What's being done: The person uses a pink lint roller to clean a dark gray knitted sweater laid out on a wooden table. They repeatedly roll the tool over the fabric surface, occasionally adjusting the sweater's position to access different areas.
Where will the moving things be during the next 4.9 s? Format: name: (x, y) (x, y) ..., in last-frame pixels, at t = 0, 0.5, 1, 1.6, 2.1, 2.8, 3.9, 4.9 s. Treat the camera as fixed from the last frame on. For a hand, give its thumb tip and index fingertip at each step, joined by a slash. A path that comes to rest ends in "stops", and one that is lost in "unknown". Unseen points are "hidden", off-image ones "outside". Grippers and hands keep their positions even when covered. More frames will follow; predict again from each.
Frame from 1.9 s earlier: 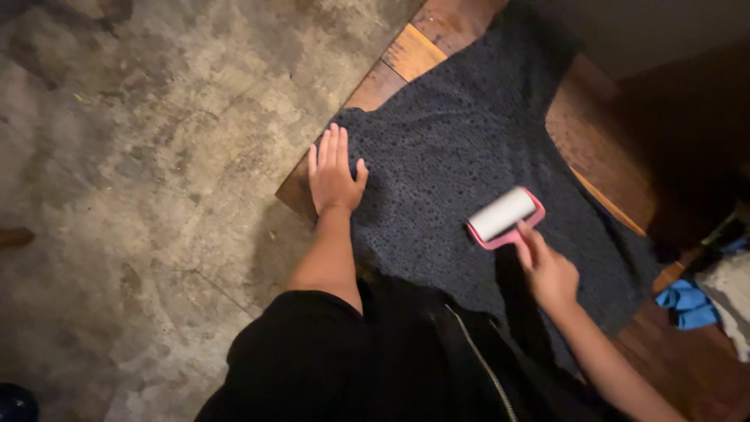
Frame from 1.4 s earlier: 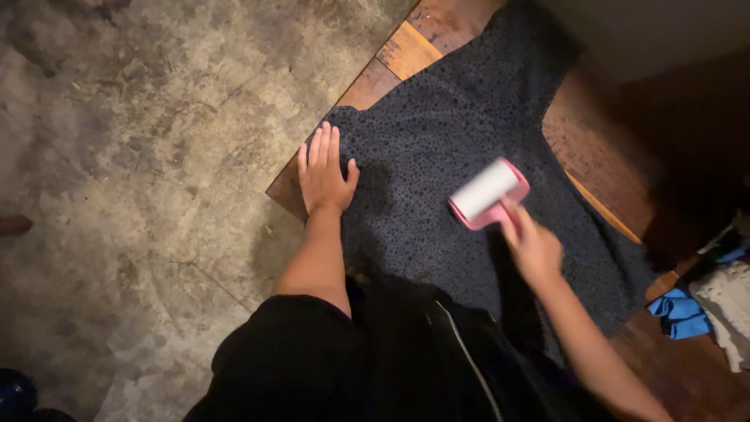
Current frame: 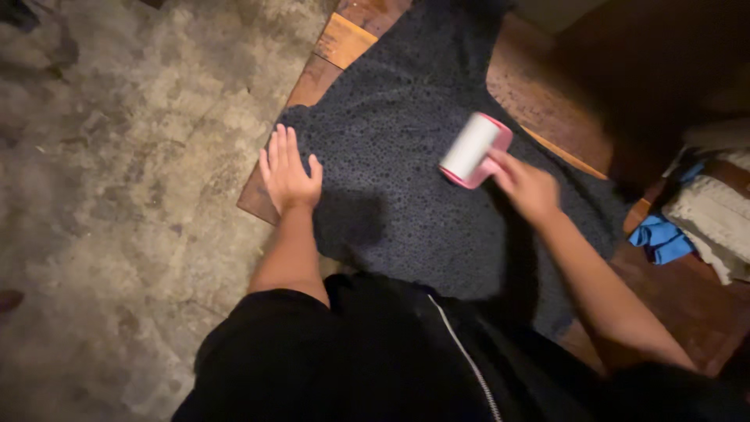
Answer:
pink lint roller: (476, 151) (462, 130) (585, 229) (533, 182) (521, 177) (535, 187) (314, 167) (436, 206)
dark gray knitted sweater: (427, 170) (427, 170) (427, 170) (427, 170) (465, 173) (457, 170) (449, 136) (445, 143)
left hand: (313, 158)/(289, 128) (312, 153)/(288, 125) (324, 164)/(299, 137) (380, 239)/(365, 210) (383, 259)/(384, 249) (322, 256)/(313, 247) (296, 202)/(292, 209) (298, 198)/(295, 205)
right hand: (495, 176)/(493, 153) (479, 148)/(477, 135) (603, 247)/(604, 230) (552, 198)/(549, 180) (540, 193)/(535, 177) (555, 203)/(552, 185) (343, 172)/(336, 158) (455, 225)/(451, 207)

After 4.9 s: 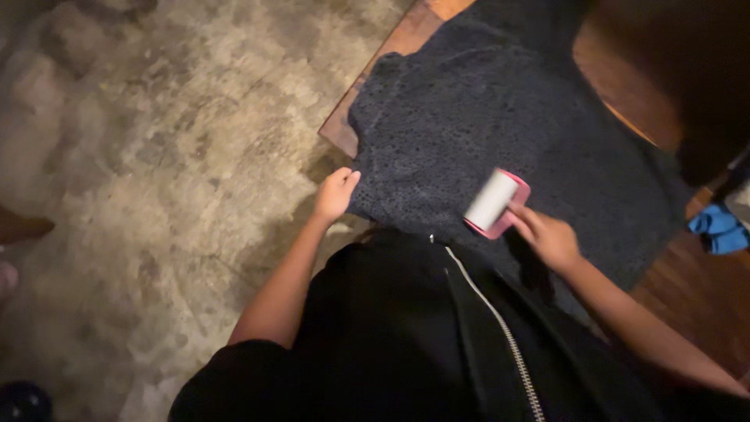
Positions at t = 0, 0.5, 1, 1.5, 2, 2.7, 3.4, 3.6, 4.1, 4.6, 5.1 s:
pink lint roller: (496, 204) (413, 163) (568, 279) (586, 263) (535, 207) (538, 204) (605, 245) (519, 169) (631, 258) (575, 200) (553, 161)
dark gray knitted sweater: (502, 147) (503, 148) (524, 156) stops
left hand: (357, 175)/(350, 182) (363, 163)/(352, 163) (396, 169)/(391, 140) (433, 163)/(407, 131) (426, 156)/(406, 128) (428, 142)/(390, 126) (424, 141)/(386, 124) (426, 140)/(389, 122) (417, 147)/(378, 132) (414, 143)/(374, 128) (412, 149)/(370, 135)
right hand: (513, 226)/(511, 207) (428, 181)/(427, 165) (584, 306)/(581, 285) (604, 285)/(601, 266) (555, 229)/(554, 211) (552, 225)/(551, 207) (620, 271)/(621, 251) (535, 187)/(533, 172) (648, 281)/(650, 263) (591, 221)/(590, 207) (567, 181)/(569, 165)

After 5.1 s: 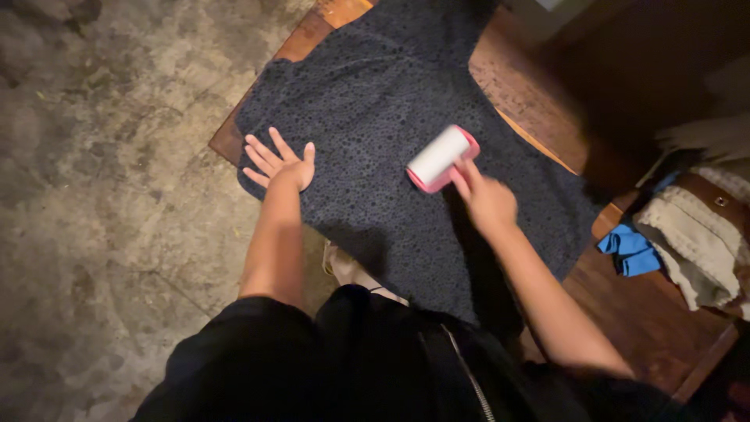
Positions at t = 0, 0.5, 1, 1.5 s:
pink lint roller: (443, 159) (529, 235) (410, 113) (547, 221)
right hand: (455, 180)/(459, 164) (538, 257)/(544, 237) (423, 129)/(428, 115) (558, 247)/(565, 227)

